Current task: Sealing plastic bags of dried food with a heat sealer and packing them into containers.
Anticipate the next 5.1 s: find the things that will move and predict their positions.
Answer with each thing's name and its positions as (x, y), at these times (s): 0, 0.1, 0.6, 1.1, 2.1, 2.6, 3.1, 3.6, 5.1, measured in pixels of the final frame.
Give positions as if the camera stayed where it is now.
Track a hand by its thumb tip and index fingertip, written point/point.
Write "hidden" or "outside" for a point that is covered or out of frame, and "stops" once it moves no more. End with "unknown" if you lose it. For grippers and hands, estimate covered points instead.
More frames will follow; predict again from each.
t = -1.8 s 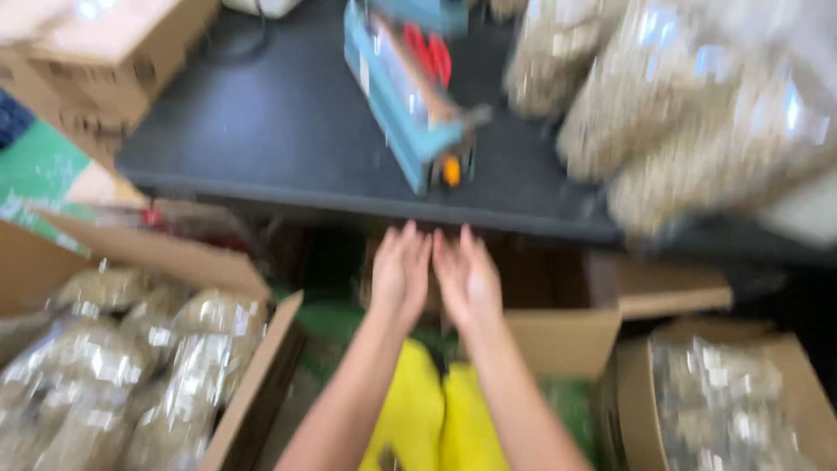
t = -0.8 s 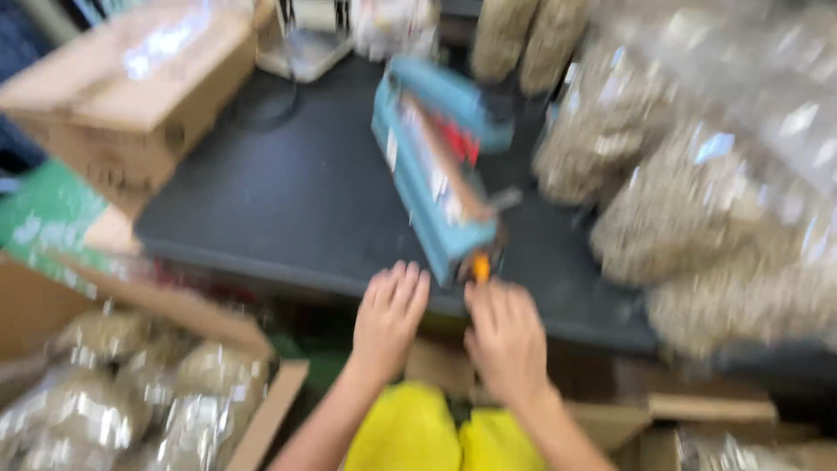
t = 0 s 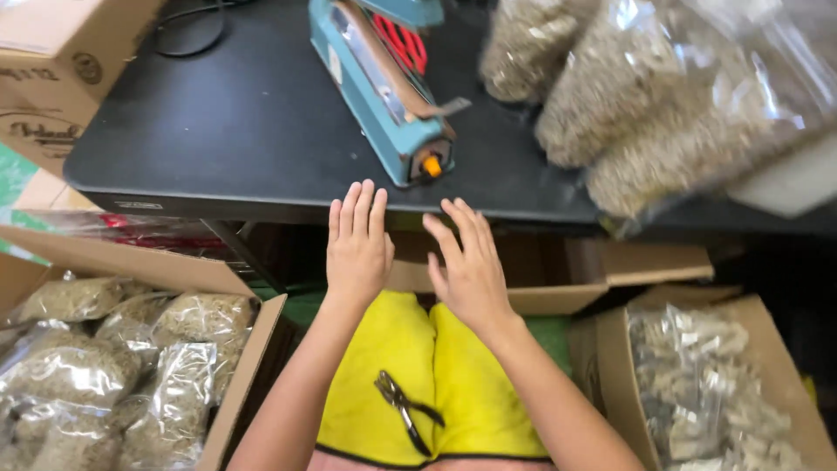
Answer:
metal hole punch with black handles: (404, 408) (404, 408) (491, 396) (599, 381) (621, 346) (630, 331) (505, 346) (515, 339) (581, 326)
clear zip bag of dried fish: (667, 154) (667, 154) (667, 154) (609, 189) (519, 234) (522, 218) (530, 224) (530, 221) (517, 225)
clear zip bag of dried fish: (772, 131) (772, 131) (772, 131) (772, 131) (677, 235) (640, 222) (656, 232) (656, 232) (651, 217)
left hand: (377, 227)/(383, 192) (391, 254)/(394, 206) (729, 237)/(690, 165) (554, 213)/(582, 173) (483, 332)/(489, 285) (483, 313)/(479, 268) (505, 331)/(495, 278) (507, 336)/(501, 281) (586, 291)/(581, 294)
right hand: (437, 252)/(428, 222) (431, 305)/(433, 280) (424, 406)/(425, 395) (595, 399)/(591, 373) (766, 285)/(713, 256) (658, 314)/(649, 316) (488, 364)/(485, 362) (497, 351)/(500, 361) (555, 338)/(563, 341)

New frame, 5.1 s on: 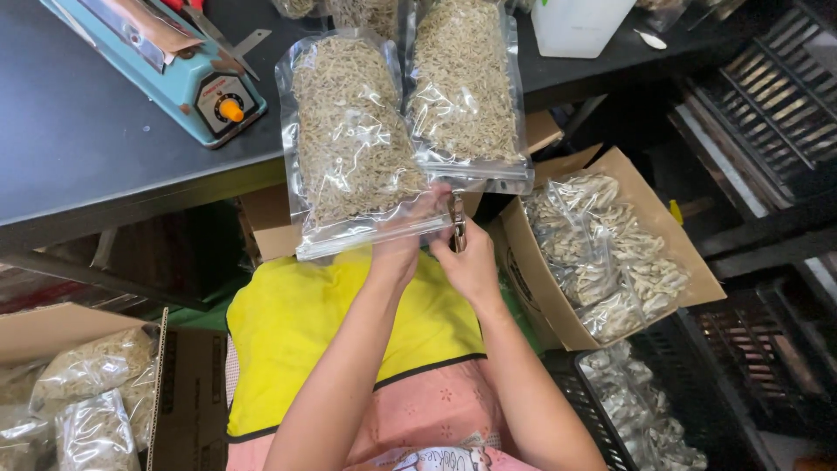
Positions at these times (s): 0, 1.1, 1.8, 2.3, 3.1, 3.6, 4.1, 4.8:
metal hole punch with black handles: (458, 222) (468, 242) (597, 245) (634, 350) (673, 461) hidden hidden (487, 110)
clear zip bag of dried fish: (351, 141) (351, 141) (367, 161) (562, 292) (620, 371) (643, 413) (661, 414) (661, 414)
clear zip bag of dried fish: (463, 89) (465, 92) (500, 140) (647, 338) (635, 365) stops
left hand: (440, 186)/(441, 192) (453, 236)/(447, 207) (452, 202)/(466, 212) (653, 297)/(664, 313) (698, 429)/(692, 449) (652, 457)/(631, 452) (621, 400)/(618, 401) outside
right hand: (435, 242)/(443, 242) (444, 248)/(451, 239) (538, 217)/(620, 203) (703, 361)/(731, 346) (681, 428)/(655, 435) (699, 450)/(707, 460) (633, 449)/(630, 454) (478, 129)/(459, 128)

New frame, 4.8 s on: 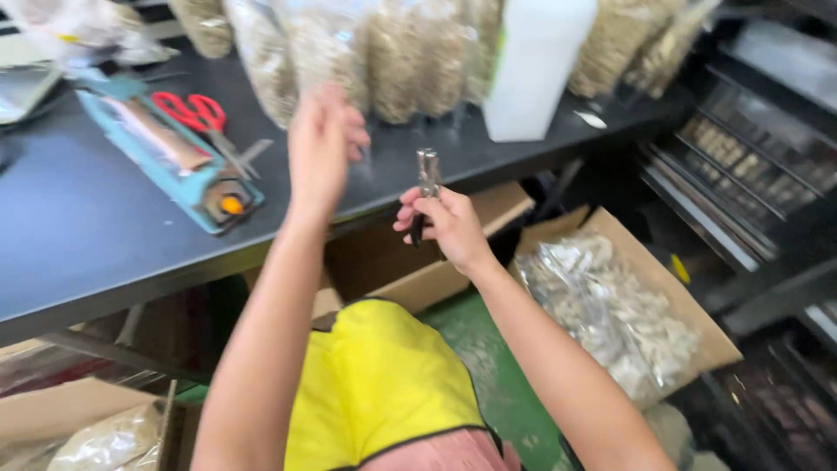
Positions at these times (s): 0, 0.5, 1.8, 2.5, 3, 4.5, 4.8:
metal hole punch with black handles: (426, 187) (412, 212) (402, 298) (418, 304) (675, 390) outside (654, 345)
clear zip bag of dried fish: (330, 59) (351, 92) (368, 197) (371, 195) (617, 340) outside outside
left hand: (337, 98)/(348, 98) (334, 59)/(332, 16) (384, 277)/(381, 258) (385, 270)/(379, 249) (602, 327)/(594, 295) outside/(730, 459) (643, 343)/(646, 330)
right hand: (418, 202)/(405, 203) (408, 227)/(389, 219) (383, 308)/(392, 318) (394, 310)/(397, 308) (639, 376)/(630, 372) outside (639, 343)/(631, 345)

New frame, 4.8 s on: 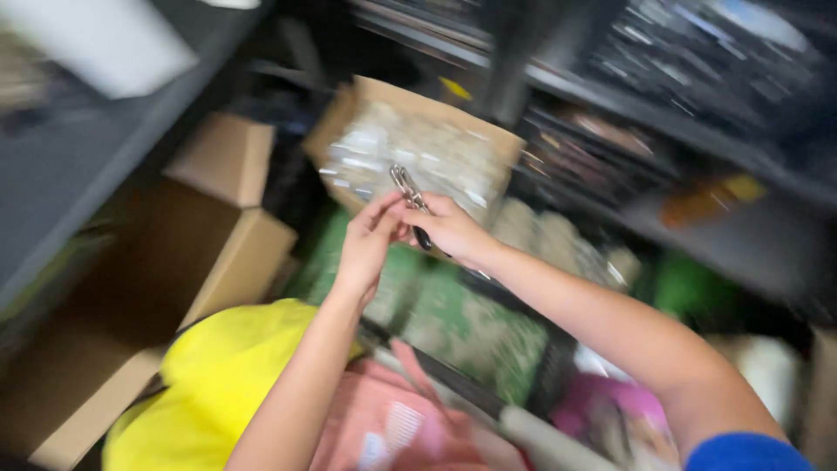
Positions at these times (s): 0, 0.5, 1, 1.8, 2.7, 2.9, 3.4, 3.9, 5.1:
metal hole punch with black handles: (412, 203) outside outside (145, 360) (171, 294) (296, 242) (627, 268) (595, 323) outside
clear zip bag of dried fish: hidden outside outside outside outside (142, 255) (562, 278) (595, 264) hidden
left hand: (401, 209)/(403, 191) outside outside outside/(13, 397) (74, 371)/(77, 363) (217, 335)/(215, 323) (502, 314)/(504, 301) (485, 305)/(491, 293) outside
right hand: (398, 211)/(396, 215) outside outside (137, 381)/(134, 377) (148, 288)/(140, 292) (266, 265)/(262, 269) (601, 264)/(602, 268) (579, 301)/(579, 301) outside

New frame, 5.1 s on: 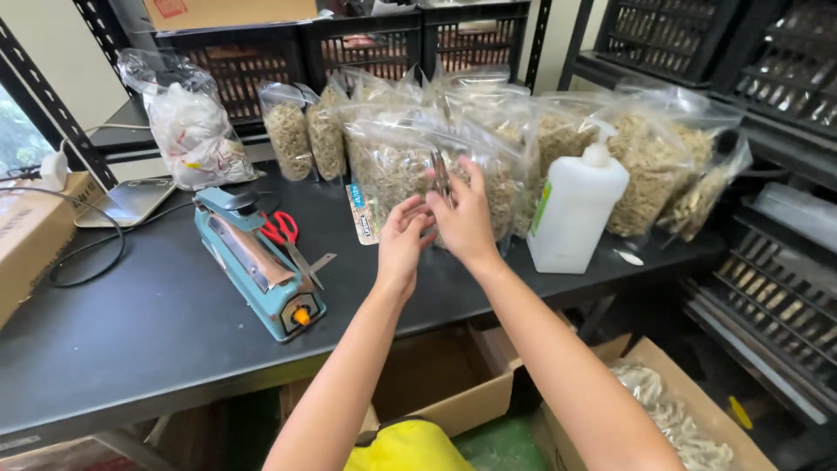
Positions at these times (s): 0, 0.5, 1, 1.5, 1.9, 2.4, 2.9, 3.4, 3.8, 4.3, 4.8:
metal hole punch with black handles: (441, 177) (474, 276) (431, 397) (429, 383) (428, 381) (482, 278) (543, 256) (483, 416) (475, 403) (477, 391) (485, 376)
clear zip bag of dried fish: (396, 181) (395, 263) (404, 297) (405, 298) (400, 293) (353, 282) stops
clear zip bag of dried fish: (449, 219) (449, 219) (449, 219) (449, 219) (449, 219) (449, 219) (459, 239) (462, 298) (462, 300) (462, 299) (434, 276)
left hand: (424, 216)/(421, 197) (369, 276)/(371, 278) (406, 367)/(410, 365) (409, 364)/(413, 361) (392, 347)/(395, 340) (429, 324)/(444, 328) (379, 249)/(431, 257) (465, 366)/(464, 363) (460, 367)/(461, 363) (464, 366)/(464, 362) (414, 319)/(417, 308)
right hand: (431, 195)/(431, 172) (445, 290)/(445, 264) (419, 416)/(415, 422) (411, 401)/(419, 405) (408, 411)/(417, 406) (456, 294)/(458, 273) (509, 264)/(511, 239) (461, 432)/(464, 432) (458, 422)/(463, 418) (458, 416)/(466, 417) (469, 405)/(469, 399)

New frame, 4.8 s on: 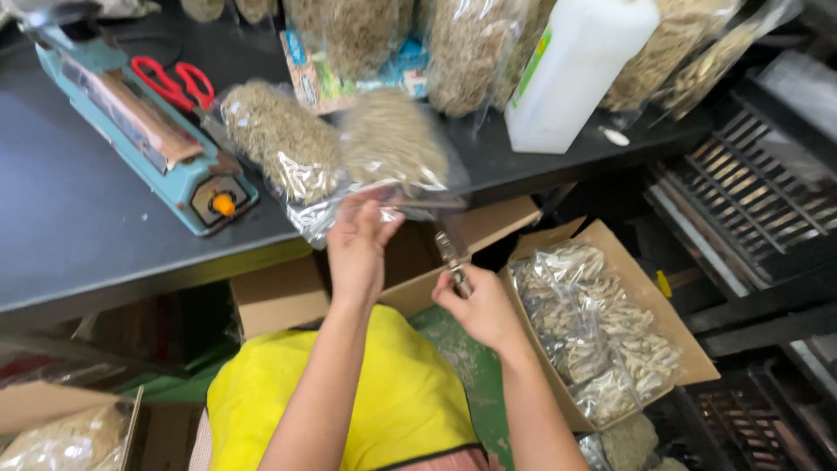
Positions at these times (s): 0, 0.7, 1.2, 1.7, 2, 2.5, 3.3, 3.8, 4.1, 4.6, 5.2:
metal hole punch with black handles: (452, 264) (575, 119) (480, 292) (463, 277) (463, 274) (508, 211) (579, 221) (490, 289) (491, 287) (493, 276) (601, 272)
clear zip bag of dried fish: (396, 150) (346, 111) stops
clear zip bag of dried fish: (464, 59) (472, 82) (468, 173) (467, 171) (467, 170) (424, 165) stops
clear zip bag of dried fish: (519, 55) (519, 55) (519, 55) (519, 55) (519, 55) (519, 55) (475, 129) (533, 175) (538, 176) (537, 175) (594, 208)
left hand: (372, 202)/(375, 188) (382, 141)/(421, 147) (453, 250)/(457, 240) (454, 249)/(452, 247) (453, 248)/(452, 246) (376, 206)/(346, 191) (427, 165)/(479, 171) (498, 235)/(506, 226) (499, 239)/(503, 221) (502, 240)/(503, 222) (568, 236)/(579, 221)
right hand: (434, 294)/(435, 288) (523, 135)/(540, 97) (455, 310)/(455, 308) (439, 298)/(445, 298) (440, 302)/(452, 304) (476, 227)/(480, 223) (536, 229)/(527, 212) (461, 307)/(466, 308) (460, 304)/(467, 303) (466, 295)/(478, 300) (548, 254)/(647, 230)

